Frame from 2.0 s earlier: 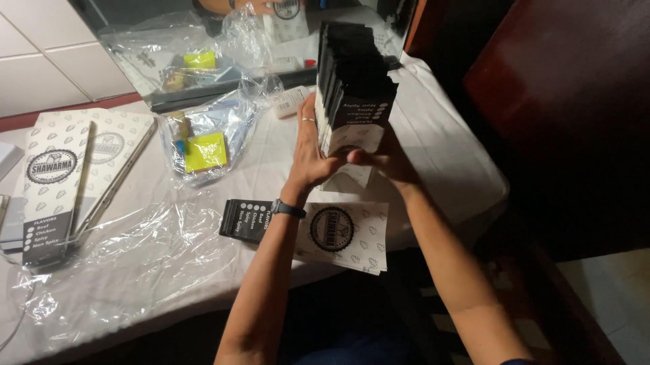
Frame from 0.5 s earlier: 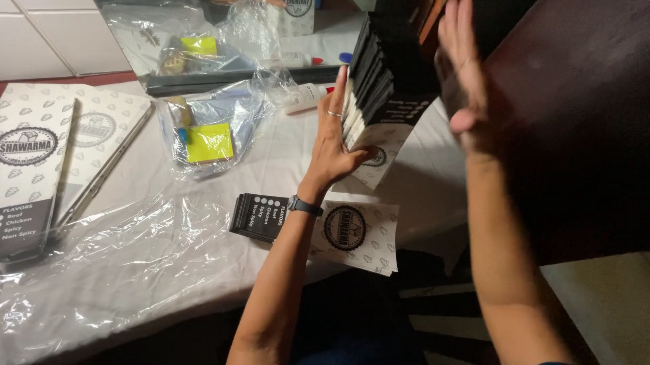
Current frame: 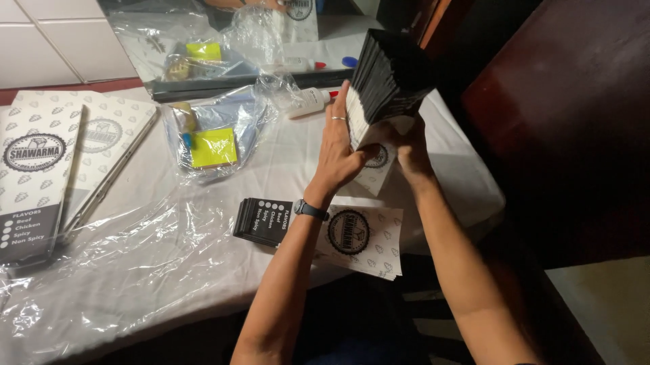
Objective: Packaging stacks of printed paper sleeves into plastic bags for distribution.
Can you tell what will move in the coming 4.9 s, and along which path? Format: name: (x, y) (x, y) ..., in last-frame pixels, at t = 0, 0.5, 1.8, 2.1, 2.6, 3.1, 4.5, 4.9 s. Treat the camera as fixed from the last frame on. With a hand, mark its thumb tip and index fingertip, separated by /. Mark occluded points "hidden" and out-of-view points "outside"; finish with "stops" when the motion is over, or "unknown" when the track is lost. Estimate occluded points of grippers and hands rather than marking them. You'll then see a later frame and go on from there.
thick stack of printed shawarma sleeves: (380, 114) (378, 121) (382, 123) (383, 121) (385, 118) (388, 116) (419, 120) (414, 120)
left hand: (376, 150)/(344, 80) (381, 145)/(353, 96) (382, 149)/(362, 82) (384, 151)/(365, 82) (381, 149)/(359, 83) (380, 130)/(374, 103) (428, 152)/(408, 111) (412, 146)/(396, 114)
right hand: (380, 124)/(392, 95) (373, 132)/(375, 107) (368, 164)/(415, 94) (417, 141)/(418, 138) (376, 158)/(407, 101) (384, 118)/(399, 119) (418, 127)/(425, 114) (421, 125)/(421, 113)

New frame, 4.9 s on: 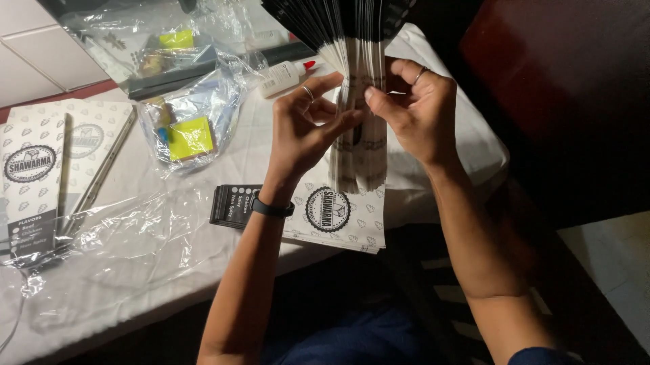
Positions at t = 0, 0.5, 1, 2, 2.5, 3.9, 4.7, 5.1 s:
thick stack of printed shawarma sleeves: (360, 86) (312, 66) (344, 74) (336, 95) (331, 94) (328, 91) stops
left hand: (361, 115)/(343, 81) (292, 73)/(287, 73) (339, 75)/(325, 55) (343, 118)/(292, 51) (338, 120)/(291, 56) (332, 98)/(298, 38) (331, 87)/(262, 23) (324, 118)/(309, 99)
right hand: (367, 90)/(366, 76) (454, 36)/outside (378, 61)/(387, 66) (340, 124)/(334, 88) (343, 127)/(336, 74) (328, 101)/(325, 62) (324, 84)/(333, 47) (332, 98)/(371, 46)

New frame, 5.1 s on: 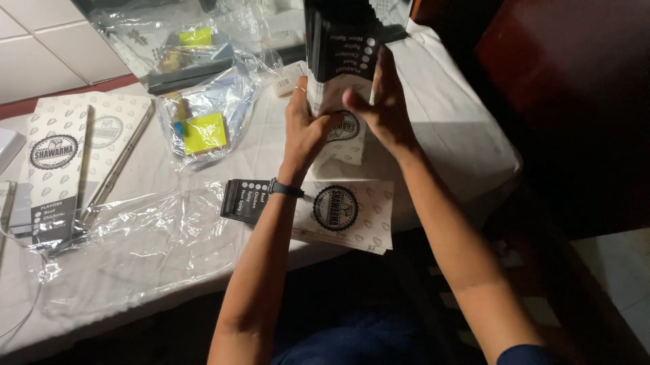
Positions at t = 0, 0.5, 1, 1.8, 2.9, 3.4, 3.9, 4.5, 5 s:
thick stack of printed shawarma sleeves: (342, 86) (350, 85) (342, 80) (333, 103) (339, 104) (337, 98) (337, 99) (385, 96) (350, 126)
left hand: (337, 115)/(322, 96) (345, 109)/(335, 86) (341, 117)/(322, 94) (308, 85)/(307, 96) (340, 120)/(302, 57) (336, 118)/(296, 54) (341, 117)/(294, 51) (343, 136)/(330, 119) (271, 132)/(274, 147)
right hand: (346, 95)/(386, 45) (349, 103)/(352, 75) (352, 116)/(356, 78) (357, 146)/(357, 120) (331, 127)/(344, 91) (331, 121)/(358, 66) (337, 123)/(383, 39) (381, 114)/(396, 71) (396, 158)/(463, 94)

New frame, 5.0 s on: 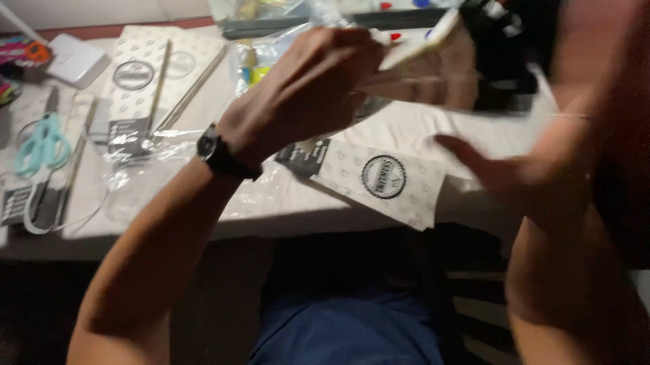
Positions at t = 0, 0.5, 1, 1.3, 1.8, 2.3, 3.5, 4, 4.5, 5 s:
thick stack of printed shawarma sleeves: (442, 76) (384, 158) (365, 168) (311, 194) (286, 220) (271, 245) (291, 226) (277, 231) (249, 231) (253, 224)
clear plastic packaging bag: (193, 177) (193, 177) (190, 178) (178, 201) (161, 226) (161, 204) (232, 178) (234, 210) (220, 207) (237, 207)
right hand: (468, 128)/(567, 67) (395, 162)/(381, 134) (370, 173)/(362, 151) (326, 205)/(314, 177) (301, 231)/(291, 190) (317, 232)/(285, 228) (294, 231)/(293, 203) (278, 237)/(281, 220) (271, 245)/(268, 218) (267, 230)/(257, 195)

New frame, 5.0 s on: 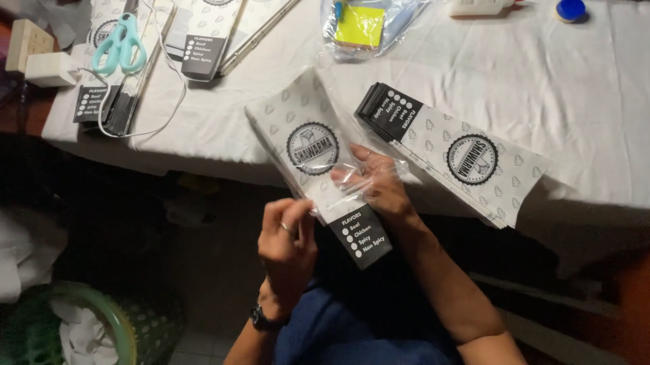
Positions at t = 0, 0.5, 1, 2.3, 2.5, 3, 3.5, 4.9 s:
thick stack of printed shawarma sleeves: (321, 170) (298, 160) (281, 126) (486, 64) (520, 45) (540, 35) (524, 26) (543, 23)
clear plastic packaging bag: (317, 147) (293, 148) (268, 116) (469, 66) (490, 52) (512, 44) (499, 34) (513, 32)
left hand: (309, 212)/(311, 204) (328, 241)/(316, 229) (240, 114)/(248, 99) (516, 92)/(522, 55) (559, 41)/(563, 39) (521, 92)/outside outside outside
right hand: (336, 180)/(330, 141) (311, 160)/(313, 152) (303, 107)/(306, 121) (530, 100)/(530, 65) (554, 96)/(590, 38) (567, 57)/(584, 58) (579, 30)/(580, 27) (565, 62)/(577, 53)

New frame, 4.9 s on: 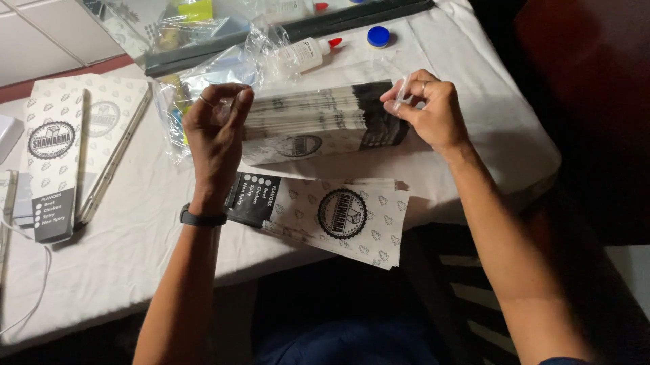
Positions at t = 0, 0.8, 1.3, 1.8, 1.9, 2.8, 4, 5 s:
clear plastic packaging bag: (313, 117) (305, 123) (310, 116) (327, 95) (309, 100) (309, 100) (309, 103) (315, 105)
few loose printed shawarma sleeves: hidden (321, 108) (447, 90) (487, 74) (449, 78) (394, 91) (457, 100) (328, 104)
left hand: (247, 91)/(247, 93) (246, 97)/(245, 100) (249, 77)/(244, 79) (371, 75)/(361, 64) (413, 95)/(406, 94) (376, 86)/(357, 65) (373, 90)/(356, 46) (394, 78)/(389, 47)
right hand: (381, 108)/(386, 99) (375, 104)/(376, 95) (500, 82)/(506, 71) (540, 105)/(554, 94) (504, 109)/(517, 93) (439, 115)/(445, 90) (531, 129)/(542, 113) (405, 90)/(396, 71)

